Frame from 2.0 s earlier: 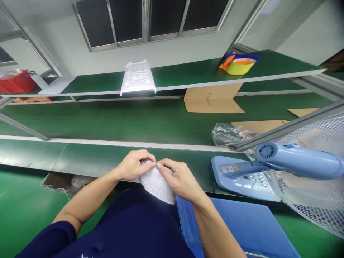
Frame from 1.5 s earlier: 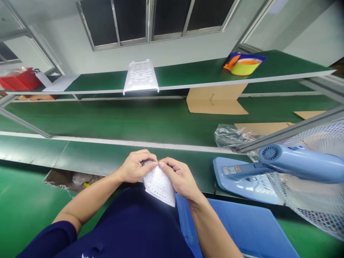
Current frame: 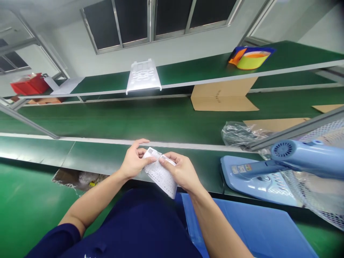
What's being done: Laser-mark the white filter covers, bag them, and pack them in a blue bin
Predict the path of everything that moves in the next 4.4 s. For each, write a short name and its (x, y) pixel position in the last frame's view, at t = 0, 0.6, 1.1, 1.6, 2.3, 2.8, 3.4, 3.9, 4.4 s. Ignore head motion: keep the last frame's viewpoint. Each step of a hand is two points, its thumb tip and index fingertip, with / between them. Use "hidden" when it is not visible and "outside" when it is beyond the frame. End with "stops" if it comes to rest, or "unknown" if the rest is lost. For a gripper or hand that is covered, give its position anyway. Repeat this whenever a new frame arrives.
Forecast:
white label sheet strip: (163, 176) (166, 177) (171, 163) (174, 160) stops
small white label: (151, 153) (152, 154) (138, 149) (143, 156) (173, 223) outside outside hidden hidden
left hand: (159, 160)/(150, 144) (157, 159)/(150, 150) (142, 145)/(135, 142) (146, 158)/(138, 150) (166, 223)/(174, 221) outside outside outside unknown
right hand: (158, 158)/(159, 161) (157, 164)/(161, 167) (170, 152)/(172, 154) unknown

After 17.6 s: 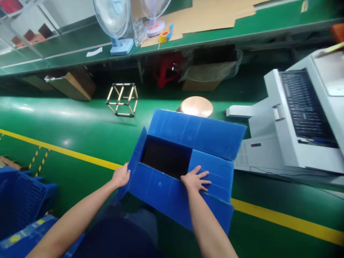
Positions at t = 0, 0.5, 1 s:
open blue bin with flaps: (180, 165) (150, 152) (104, 112)
left hand: (129, 170)/(129, 165) (110, 151)/(111, 151) (72, 121)/(74, 123)

